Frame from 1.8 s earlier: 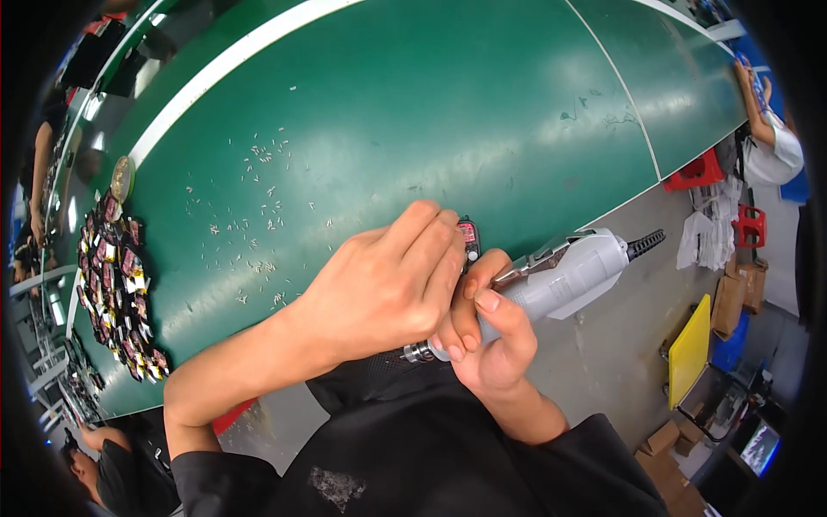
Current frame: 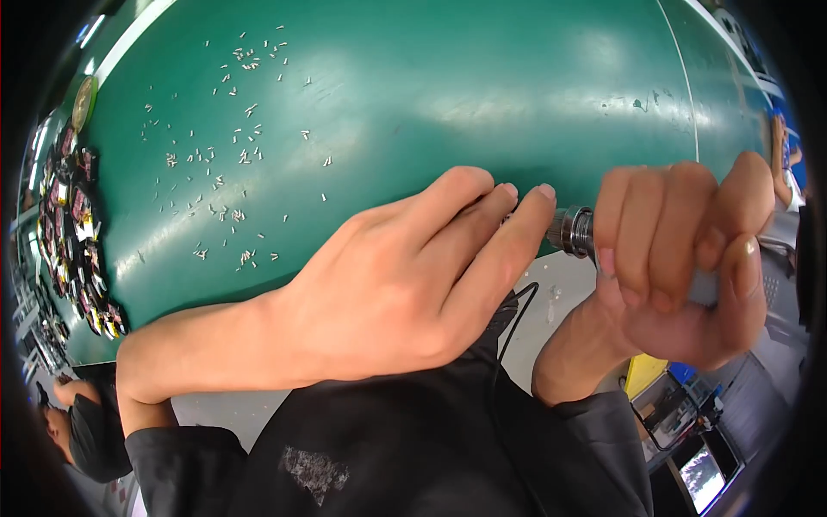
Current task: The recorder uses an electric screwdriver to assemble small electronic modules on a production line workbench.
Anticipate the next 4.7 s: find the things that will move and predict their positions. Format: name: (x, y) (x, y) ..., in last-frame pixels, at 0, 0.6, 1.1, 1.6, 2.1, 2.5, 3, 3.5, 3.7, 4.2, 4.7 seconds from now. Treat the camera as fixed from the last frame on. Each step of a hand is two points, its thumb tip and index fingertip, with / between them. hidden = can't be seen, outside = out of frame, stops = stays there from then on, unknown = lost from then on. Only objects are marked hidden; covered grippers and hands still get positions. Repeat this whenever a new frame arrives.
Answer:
grey electric screwdriver: (672, 246) (730, 354) (629, 190) (629, 204) (633, 214) (639, 307) (615, 344) (624, 350) (656, 312) (631, 206) (639, 208)
small black and pink electronic module: (509, 217) (467, 300) hidden hidden hidden hidden hidden hidden hidden hidden hidden
tiny silver screw: hidden hidden hidden hidden hidden hidden (337, 336) (385, 312) (387, 291) hidden hidden
left hand: (476, 261)/(527, 190) (424, 305)/(463, 248) (63, 234)/(38, 218) (147, 140)/(143, 122) (161, 203)/(150, 211) (319, 301)/(322, 301) (311, 329)/(353, 332) (363, 312)/(373, 315) (326, 281)/(353, 265) outside unknown
right hand: (756, 258)/(724, 247) (710, 388)/(715, 346) (664, 167)/(653, 160) (657, 172)/(650, 164) (661, 176)/(651, 171) (733, 277)/(741, 280) (747, 344)/(743, 311) (737, 346)/(734, 325) (750, 297)/(745, 279) (650, 178)/(640, 170) (636, 197)/(622, 182)

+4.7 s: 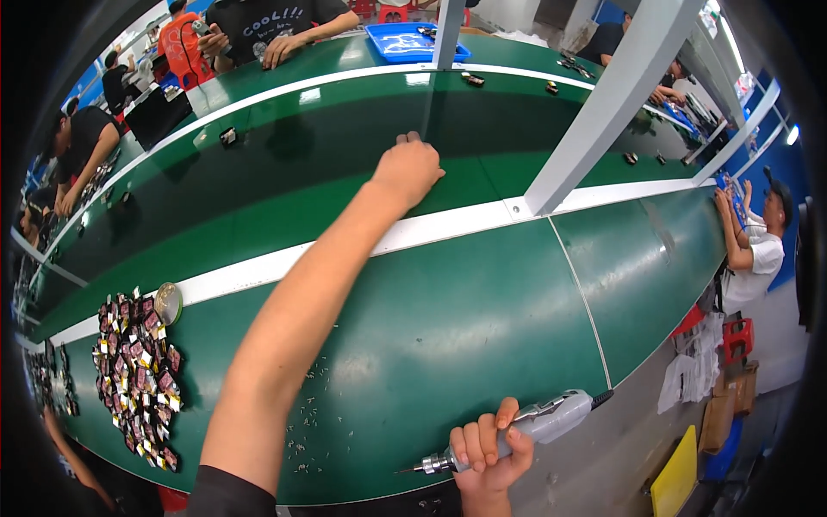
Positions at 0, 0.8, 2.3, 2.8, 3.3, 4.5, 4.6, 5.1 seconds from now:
grey electric screwdriver: (517, 433) (488, 484) (525, 471) (517, 462) (505, 474) (508, 430) (508, 432) (486, 461)
small black and pink electronic module: (430, 326) (414, 469) (438, 465) (443, 463) hidden hidden hidden hidden
tiny silver screw: hidden outside (443, 469) hidden hidden hidden hidden hidden
left hand: (437, 172)/(414, 158) (396, 448)/(410, 426) (397, 470)/(420, 452) (411, 468)/(424, 456) (414, 482)/(418, 463) (239, 343)/(237, 339) (239, 338)/(234, 334) (339, 476)/(339, 477)
right hand: (515, 428)/(504, 424) (491, 478)/(481, 476) (573, 463)/(548, 457) (552, 447)/(535, 449) (504, 474)/(509, 464) (521, 408)/(513, 408) (521, 410)/(515, 409) (521, 440)/(512, 438)

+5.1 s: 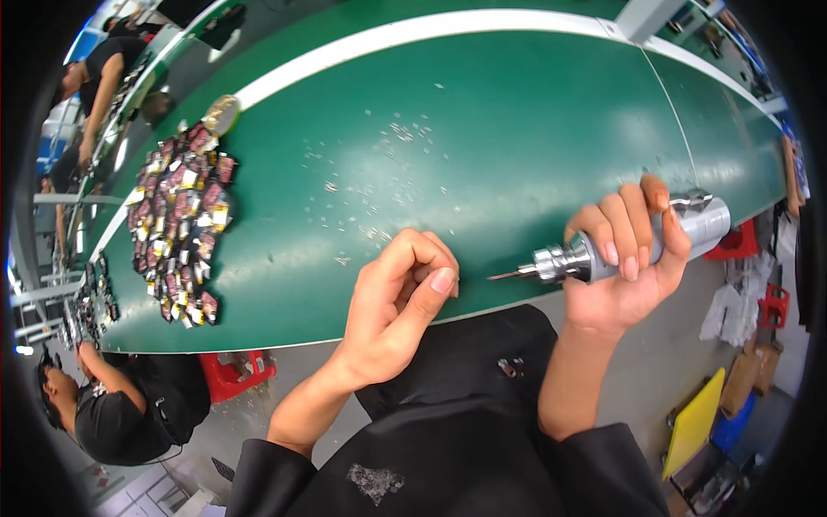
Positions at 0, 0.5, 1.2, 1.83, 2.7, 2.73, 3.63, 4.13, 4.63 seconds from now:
grey electric screwdriver: (636, 244) (632, 266) (663, 251) (662, 235) (646, 272) (644, 276) (619, 293) (678, 276) (660, 238)
small black and pink electronic module: outside outside outside outside (564, 212) (563, 217) (567, 247) (561, 268) (558, 268)
tiny silver screw: hidden (480, 288) (518, 274) (524, 286) (532, 302) (528, 309) hidden hidden hidden
left hand: (443, 271)/(439, 278) (474, 287)/(470, 293) (504, 273)/(502, 274) (552, 5)/outside (509, 241)/(544, 214) (509, 245)/(543, 218) (524, 273)/(550, 244) (513, 291)/(543, 257) (518, 288)/(541, 257)
right hand: (676, 213)/(668, 208) (688, 230)/(683, 221) (688, 232)/(682, 223) (669, 214)/(663, 213) (664, 255)/(657, 252) (661, 263)/(655, 259) (601, 289)/(590, 285) (732, 256)/(712, 250) (707, 214)/(687, 209)

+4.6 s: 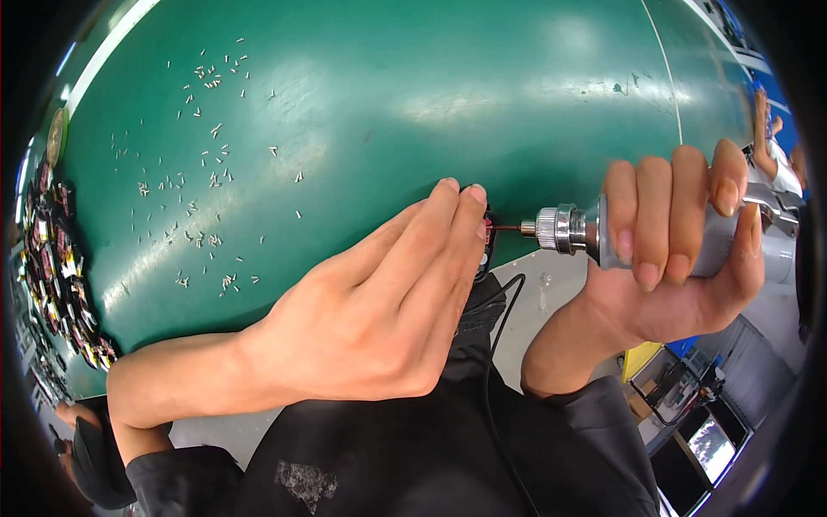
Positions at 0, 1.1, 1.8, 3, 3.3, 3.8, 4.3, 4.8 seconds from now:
grey electric screwdriver: (672, 233) (710, 294) (597, 228) (603, 231) (604, 233) (597, 237) (626, 374) (614, 376)
small black and pink electronic module: (485, 240) (223, 261) hidden hidden hidden hidden hidden hidden
left hand: (425, 268)/(456, 223) (264, 288)/(245, 243) (117, 146)/(113, 126) (115, 136)/(111, 120) (91, 126)/(88, 124) (234, 273)/(237, 277) (334, 364)/(339, 356) (335, 366)/(352, 358)
right hand: (757, 225)/(728, 202) (736, 290)/(723, 266) (629, 188)/(619, 185) (633, 193)/(618, 191) (632, 197)/(620, 193) (638, 189)/(626, 183) (739, 371)/(741, 350) (736, 372)/(736, 354)

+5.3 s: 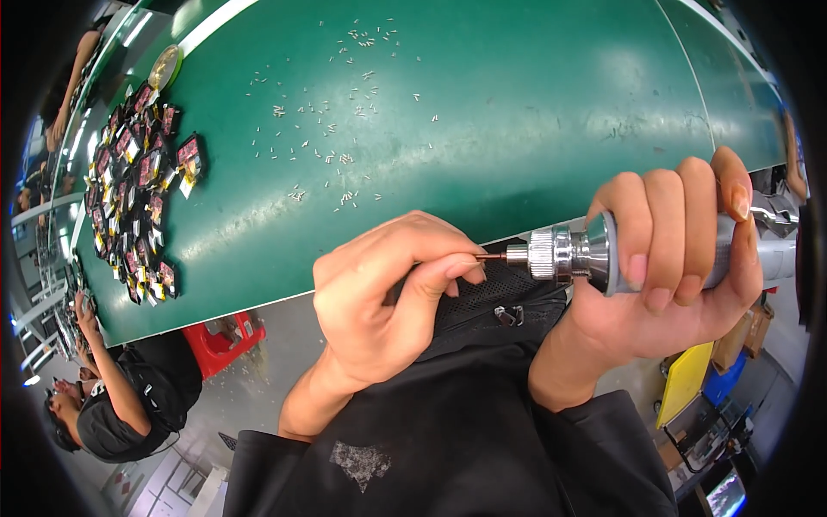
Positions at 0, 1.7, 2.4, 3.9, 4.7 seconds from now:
grey electric screwdriver: (669, 252) (674, 181) (635, 236) (688, 164) (684, 173)
small black and pink electronic module: hidden outside (593, 162) (574, 179) (169, 81)
tiny silver screw: (479, 256) hidden (496, 294) hidden hidden
left hand: (463, 248)/(467, 250) outside (518, 184)/(553, 155) (518, 212)/(541, 176) (165, 114)/(154, 84)
right hand: (753, 232)/(743, 206) (676, 164)/(665, 158) (615, 217)/(606, 209) (750, 156)/(729, 161) (698, 150)/(687, 141)

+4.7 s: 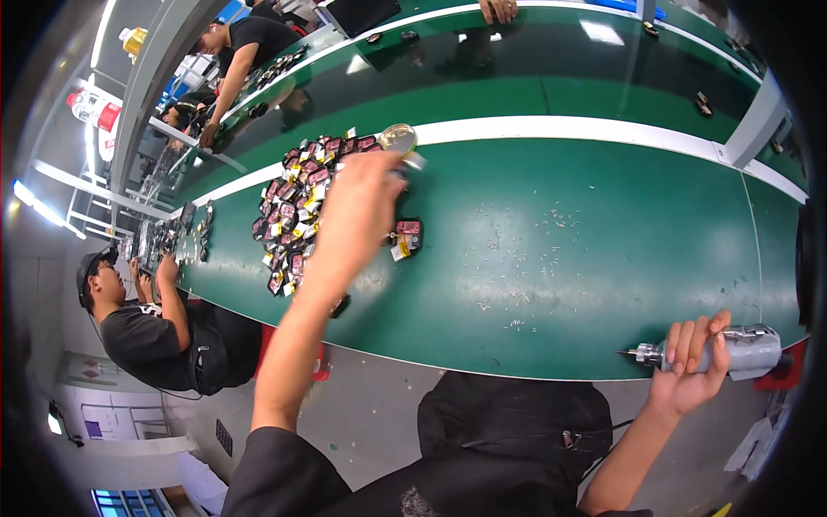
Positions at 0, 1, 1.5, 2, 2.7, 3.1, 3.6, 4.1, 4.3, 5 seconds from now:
grey electric screwdriver: (708, 352) (699, 351) (689, 370) (684, 371) (678, 373) (701, 360) (712, 374) (704, 340) (709, 348) (710, 345)
small black and pink electronic module: (404, 164) (391, 137) stops
small black and pink electronic module: (703, 103) (703, 103) (703, 103) (703, 103) (703, 103) (703, 103) (703, 103) (703, 103) (674, 79) (733, 203)
left hand: (397, 190)/(399, 163) (488, 262)/(492, 259) (555, 343)/(560, 346) (572, 364)/(577, 370) (569, 370)/(573, 376) (579, 365)/(574, 370) (590, 370)/(588, 375) (626, 114)/(622, 99) (639, 103)/(632, 84) (651, 231)/(669, 221)

